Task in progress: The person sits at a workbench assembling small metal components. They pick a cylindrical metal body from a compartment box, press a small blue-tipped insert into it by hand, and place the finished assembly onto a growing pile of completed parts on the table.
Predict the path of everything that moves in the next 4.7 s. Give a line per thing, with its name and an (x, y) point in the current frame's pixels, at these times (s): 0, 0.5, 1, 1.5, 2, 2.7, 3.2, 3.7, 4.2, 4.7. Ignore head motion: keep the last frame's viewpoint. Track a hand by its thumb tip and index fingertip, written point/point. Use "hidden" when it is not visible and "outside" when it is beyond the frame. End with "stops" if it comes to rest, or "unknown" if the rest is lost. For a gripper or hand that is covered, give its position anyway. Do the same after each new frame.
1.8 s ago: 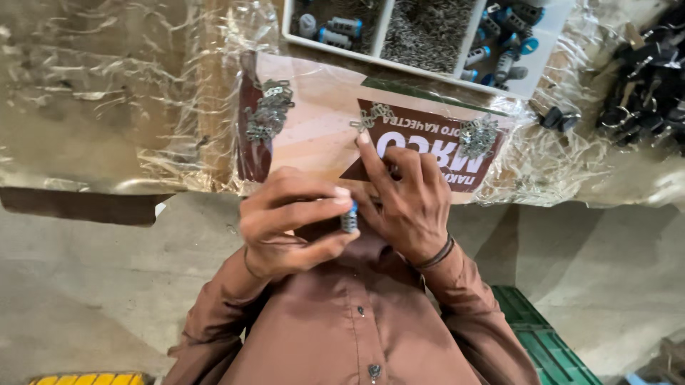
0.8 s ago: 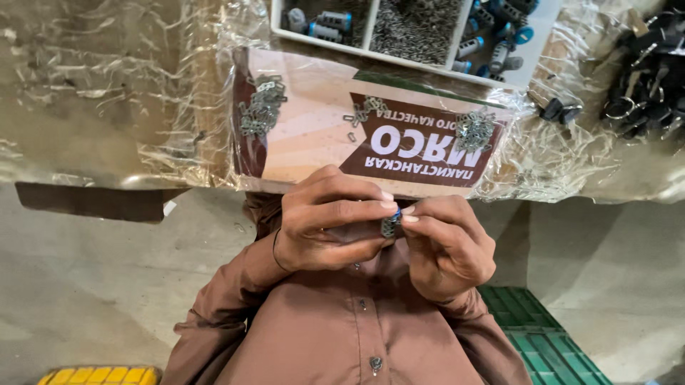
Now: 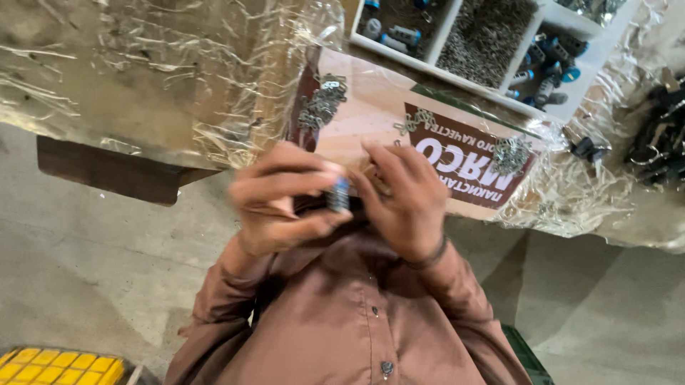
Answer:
grey lock cylinder with blue cap: (338, 195) (333, 205) (409, 226) (421, 227) (422, 238) (438, 238) (445, 246) (443, 246) (367, 218) (420, 233)
left hand: (338, 217)/(332, 178) (337, 222)/(328, 186) (397, 239)/(411, 205) (412, 241)/(424, 209) (409, 250)/(425, 222) (429, 247)/(446, 222) (434, 254)/(454, 227) (430, 253)/(450, 233) (368, 230)/(366, 204) (411, 248)/(425, 220)
right hand: (353, 171)/(371, 139) (406, 219)/(396, 204) (456, 215)/(467, 214) (421, 226)/(434, 225) (447, 217)/(464, 211) (441, 248)/(459, 247) (441, 243)/(456, 243) (440, 236)/(455, 222) (414, 211)/(424, 186) (435, 242)/(440, 237)

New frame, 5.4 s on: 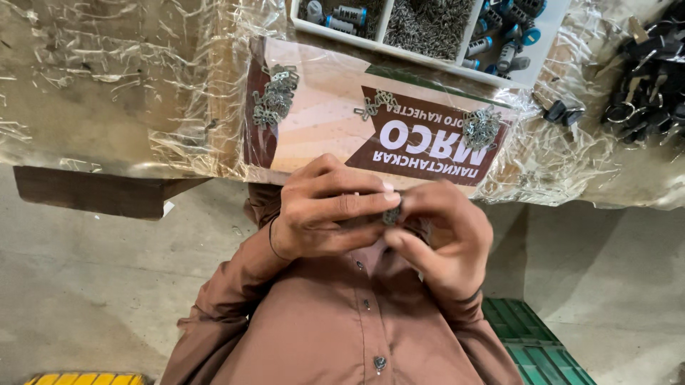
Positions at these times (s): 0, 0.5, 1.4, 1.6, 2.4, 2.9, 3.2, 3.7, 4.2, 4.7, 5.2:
grey lock cylinder with blue cap: (392, 214) (339, 192) (369, 210) (392, 221) (403, 215) (408, 222) (412, 218) (423, 199) (427, 191) (416, 206) (394, 195)
pair of black-headed keys: (562, 113) (562, 113) (562, 113) (562, 113) (562, 113) (562, 113) (562, 113) (562, 113) (552, 160) (453, 213) (422, 194)
left hand: (386, 218)/(395, 197) (342, 204)/(329, 173) (370, 217)/(369, 192) (382, 235)/(391, 203) (400, 226)/(402, 199) (407, 231)/(410, 205) (406, 226)/(414, 203) (413, 204)/(427, 189) (417, 192)/(430, 179) (403, 211)/(418, 197) (391, 205)/(388, 184)
right hand: (397, 223)/(414, 204) (348, 175)/(375, 128) (399, 227)/(403, 209) (401, 238)/(407, 232) (418, 223)/(426, 222) (410, 234)/(418, 227) (425, 234)/(437, 202) (492, 174)/(508, 162) (557, 168)/(559, 152) (443, 209)/(438, 203) (422, 196)/(430, 181)

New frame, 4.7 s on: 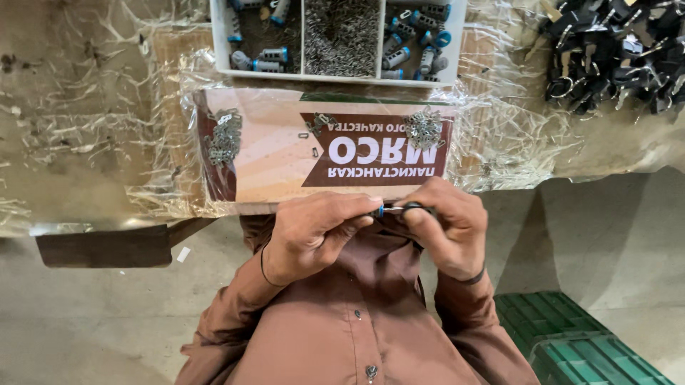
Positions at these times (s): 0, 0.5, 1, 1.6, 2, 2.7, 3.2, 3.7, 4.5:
grey lock cylinder with blue cap: (375, 211) (351, 203) (338, 195) (333, 200) (339, 202) (326, 189) (334, 186) (337, 201) (332, 195)
pair of black-headed keys: (412, 211) (379, 198) (361, 193) (355, 196) (359, 200) (394, 170) (376, 160) stops
left hand: (366, 218)/(372, 201) (352, 214)/(343, 194) (335, 206)/(318, 192) (333, 210)/(315, 197) (327, 214)/(332, 196) (326, 198)/(318, 186) (337, 194)/(332, 176) (334, 209)/(339, 182) (336, 207)/(330, 178)
right hand: (405, 209)/(400, 204) (384, 199)/(386, 184) (361, 204)/(364, 177) (354, 195)/(360, 182) (355, 206)/(364, 191) (387, 165)/(393, 156) (383, 185)/(397, 175) (357, 205)/(352, 189) (359, 185)/(362, 178)

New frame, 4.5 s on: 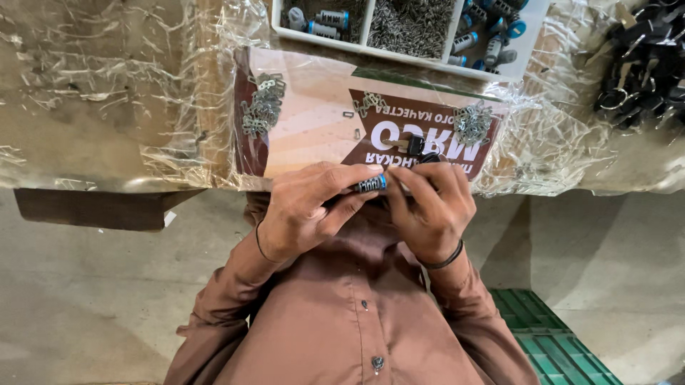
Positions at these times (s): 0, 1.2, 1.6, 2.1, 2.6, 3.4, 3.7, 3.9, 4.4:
grey lock cylinder with blue cap: (370, 184) (380, 191) (342, 175) (351, 172) (370, 178) (392, 199) (397, 202) (391, 195) (360, 196)
left hand: (370, 196)/(373, 166) (371, 203)/(378, 169) (344, 184)/(341, 156) (353, 179)/(348, 152) (368, 186)/(373, 159) (363, 206)/(381, 191) (370, 211)/(385, 192) (375, 213)/(388, 192) (349, 203)/(354, 190)
right hand: (390, 175)/(396, 168) (396, 206)/(387, 195) (375, 182)/(380, 171) (475, 172)/(501, 156) (441, 197)/(449, 199) (393, 212)/(415, 227) (392, 215)/(423, 236) (392, 213)/(423, 233) (364, 203)/(379, 191)

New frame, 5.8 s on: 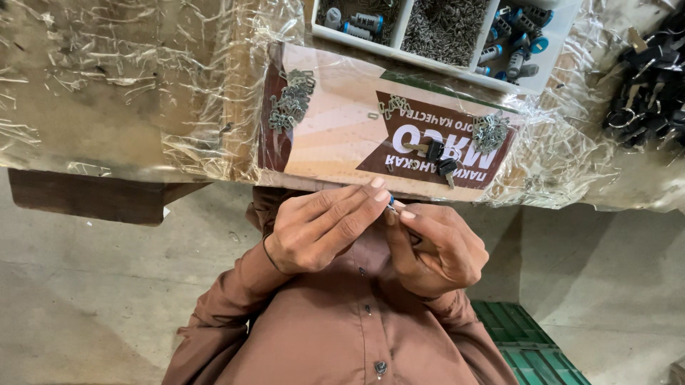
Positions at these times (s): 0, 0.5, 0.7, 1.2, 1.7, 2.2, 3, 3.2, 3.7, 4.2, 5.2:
pair of black-headed keys: (440, 158) (440, 158) (440, 158) (439, 196) (434, 207) (411, 206) hidden hidden hidden hidden hidden
left hand: (359, 204)/(378, 190) (365, 199)/(376, 186) (366, 202)/(379, 189) (382, 203)/(383, 183) (378, 215)/(382, 192) (378, 220)/(370, 198) (331, 174)/(320, 161) (346, 171)/(338, 157) (372, 185)/(383, 165) (379, 149)/(361, 96) (414, 82)/(436, 23)
right hand: (391, 206)/(409, 208) (412, 202)/(428, 189) (436, 165)/(463, 146) (441, 199)/(449, 186) (426, 208)/(442, 196) (408, 218)/(421, 193) (445, 161)/(465, 151) (407, 193)/(416, 189) (378, 184)/(405, 150) (395, 182)/(420, 168) (483, 30)/(496, 15)

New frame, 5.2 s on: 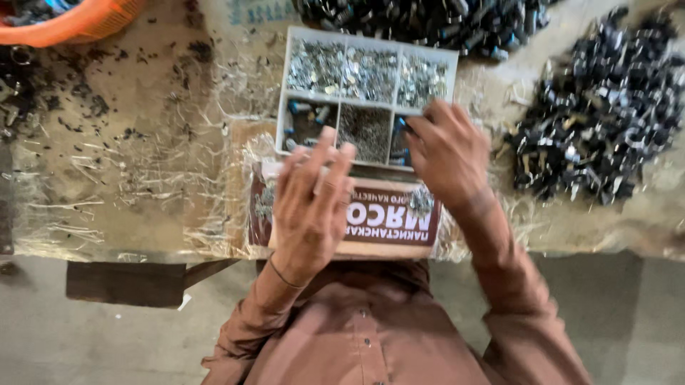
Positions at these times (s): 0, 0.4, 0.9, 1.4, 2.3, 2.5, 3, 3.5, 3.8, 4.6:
grey lock cylinder with blue cap: hidden (391, 169) (356, 130) (353, 128) (356, 137) (358, 138) stops
left hand: (351, 178)/(348, 146) (373, 194)/(380, 165) (357, 138)/(349, 112) (358, 142)/(342, 115) (360, 151)/(344, 126) (365, 150)/(347, 125) (365, 148)/(352, 124) stops
right hand: (407, 134)/(413, 124) (381, 187)/(389, 173) (360, 130)/(366, 121) (369, 122)/(374, 116) (371, 138)/(371, 142) (374, 135)/(371, 139) (369, 141)/(372, 136) (375, 142)/(376, 141) (386, 132)/(394, 120) (378, 130)/(374, 129)

